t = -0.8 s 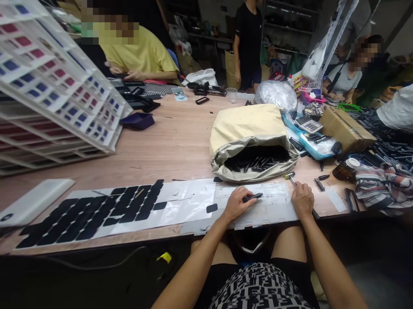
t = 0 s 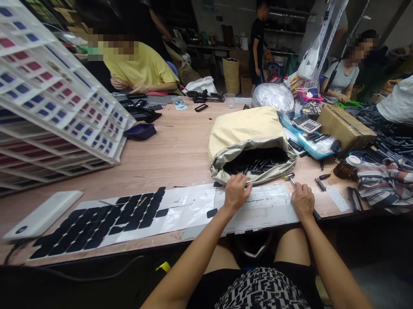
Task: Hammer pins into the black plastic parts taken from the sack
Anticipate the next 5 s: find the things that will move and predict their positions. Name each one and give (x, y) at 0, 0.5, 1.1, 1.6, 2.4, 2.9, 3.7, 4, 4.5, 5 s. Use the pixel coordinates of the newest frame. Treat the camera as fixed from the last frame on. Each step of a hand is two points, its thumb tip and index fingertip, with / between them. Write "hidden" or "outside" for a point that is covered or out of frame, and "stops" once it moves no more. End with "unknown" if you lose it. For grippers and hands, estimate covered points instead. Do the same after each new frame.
small yellow-tipped hammer: (295, 186) (294, 187) (295, 187) (282, 195) (270, 201) (298, 187) stops
left hand: (250, 185)/(251, 182) (243, 170)/(242, 168) (258, 199)/(258, 195) (258, 196)/(257, 192) (256, 195)/(257, 192) (256, 194)/(256, 192) (251, 239)/(252, 243) (263, 238)/(266, 238) (248, 170)/(246, 171) (253, 197)/(253, 194)
right hand: (297, 190)/(296, 185) (297, 191)/(296, 185) (298, 190)/(296, 184) (284, 197)/(281, 189) (275, 204)/(270, 196) (300, 190)/(299, 185) stops

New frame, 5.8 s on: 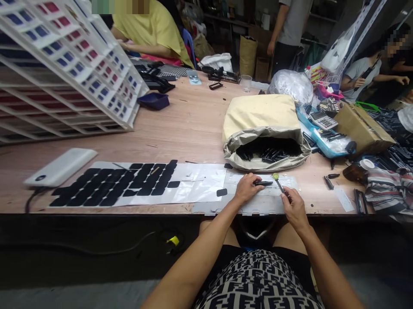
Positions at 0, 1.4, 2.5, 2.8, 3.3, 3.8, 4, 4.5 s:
small yellow-tipped hammer: (284, 192) (306, 180) (305, 180) (303, 181) (303, 180) (304, 181) (309, 186) (278, 195)
black plastic part: hidden hidden hidden hidden (263, 167) (263, 189) stops
left hand: (263, 186)/(262, 181) (263, 185)/(262, 182) (273, 217)/(275, 213) (268, 164)/(271, 162) (265, 170)/(266, 167) (264, 190)/(264, 187) (264, 190)/(264, 187) (264, 187)/(265, 184)
right hand: (284, 194)/(281, 187) (307, 183)/(307, 177) (306, 183)/(305, 177) (305, 185)/(305, 179) (306, 187)/(305, 180) (308, 186)/(306, 179) (309, 188)/(307, 181) (281, 199)/(276, 191)

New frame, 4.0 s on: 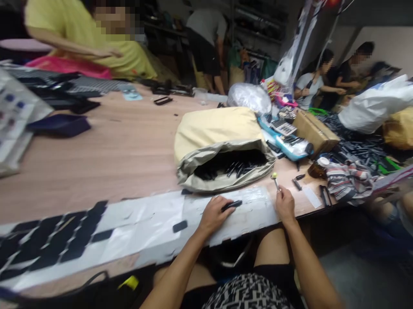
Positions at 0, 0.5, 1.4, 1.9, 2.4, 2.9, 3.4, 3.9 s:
small yellow-tipped hammer: (279, 191) (248, 209) (273, 192) (273, 189) (273, 188) (274, 186) stops
black plastic part: (232, 205) (232, 202) (234, 201) (236, 228) hidden hidden hidden hidden
black plastic part: hidden hidden hidden hidden hidden hidden (207, 171) (229, 199)
left hand: (234, 207)/(234, 203) (234, 204)/(235, 199) (233, 203)/(235, 200) (232, 232)/(238, 226) unknown
right hand: (280, 192)/(278, 186) (251, 213)/(246, 205) (273, 194)/(270, 186) (277, 192)/(274, 186) stops

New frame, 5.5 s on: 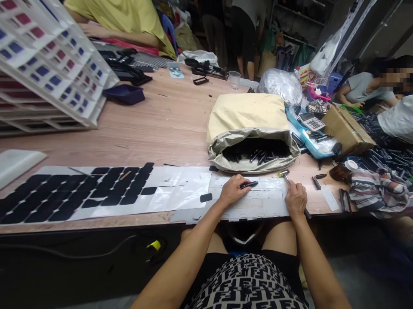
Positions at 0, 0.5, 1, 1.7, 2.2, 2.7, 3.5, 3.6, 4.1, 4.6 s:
small yellow-tipped hammer: (289, 183) (289, 184) (289, 184) (288, 185) (288, 184) (289, 183) (263, 195) (264, 193) (293, 183) (294, 182)
black plastic part: (249, 185) (253, 242) (251, 240) hidden hidden hidden hidden hidden hidden hidden
black plastic part: hidden hidden hidden hidden hidden (248, 187) (249, 186) (250, 186) (249, 186) (250, 223)
left hand: (249, 187)/(251, 183) (253, 244)/(256, 241) (257, 250)/(257, 241) (257, 158)/(253, 161) (254, 161)/(252, 158) (249, 189)/(250, 186) (250, 188)/(251, 184) (250, 188)/(251, 185) (250, 188)/(250, 185) (250, 223)/(252, 218)
right hand: (291, 188)/(290, 181) (291, 188)/(289, 181) (291, 188)/(290, 182) (290, 190)/(289, 183) (290, 190)/(289, 182) (291, 188)/(289, 181) (265, 196)/(260, 189) (267, 196)/(262, 188) (294, 187)/(292, 180) (295, 186)/(294, 180)

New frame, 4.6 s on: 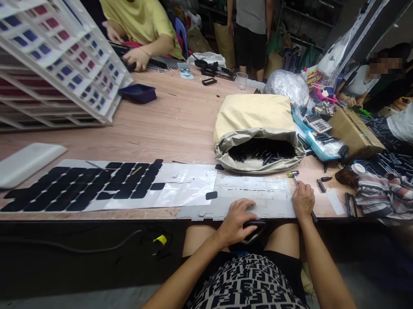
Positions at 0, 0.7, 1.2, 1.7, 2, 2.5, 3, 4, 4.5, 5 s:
small yellow-tipped hammer: (298, 184) (298, 184) (296, 186) (298, 183) (294, 186) (266, 194) (284, 187) (297, 183) stops
black plastic part: hidden hidden (244, 155) (257, 181) (257, 182) (255, 182) (257, 183) hidden hidden hidden
left hand: (254, 223)/(256, 218) (251, 154)/(247, 151) (244, 160)/(244, 155) (253, 185)/(256, 180) (253, 185)/(256, 180) (254, 185)/(256, 180) (254, 185)/(256, 181) (249, 232)/(254, 230) (243, 157)/(244, 155) (243, 160)/(242, 155)
right hand: (299, 188)/(299, 182) (299, 189)/(298, 183) (299, 190)/(298, 183) (299, 188)/(299, 182) (294, 188)/(292, 180) (269, 195)/(264, 187) (286, 189)/(283, 182) (298, 188)/(298, 182) stops

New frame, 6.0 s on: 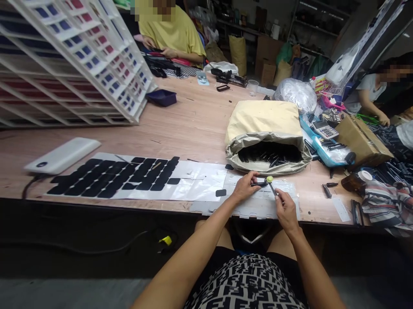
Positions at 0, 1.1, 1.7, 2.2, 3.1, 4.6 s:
small yellow-tipped hammer: (276, 193) (297, 188) (301, 188) (300, 189) (301, 188) (292, 190)
black plastic part: (259, 181) (259, 184) (263, 233) hidden hidden hidden
black plastic part: hidden hidden hidden hidden (267, 172) (262, 187)
left hand: (258, 187)/(259, 175) (259, 187)/(261, 183) (265, 234)/(265, 231) (271, 239)/(269, 239) (265, 174)/(265, 174) (261, 189)/(262, 186)
right hand: (278, 196)/(274, 189) (298, 191)/(297, 185) (302, 192)/(302, 187) (302, 193)/(302, 187) (301, 193)/(301, 187) (293, 192)/(291, 185)

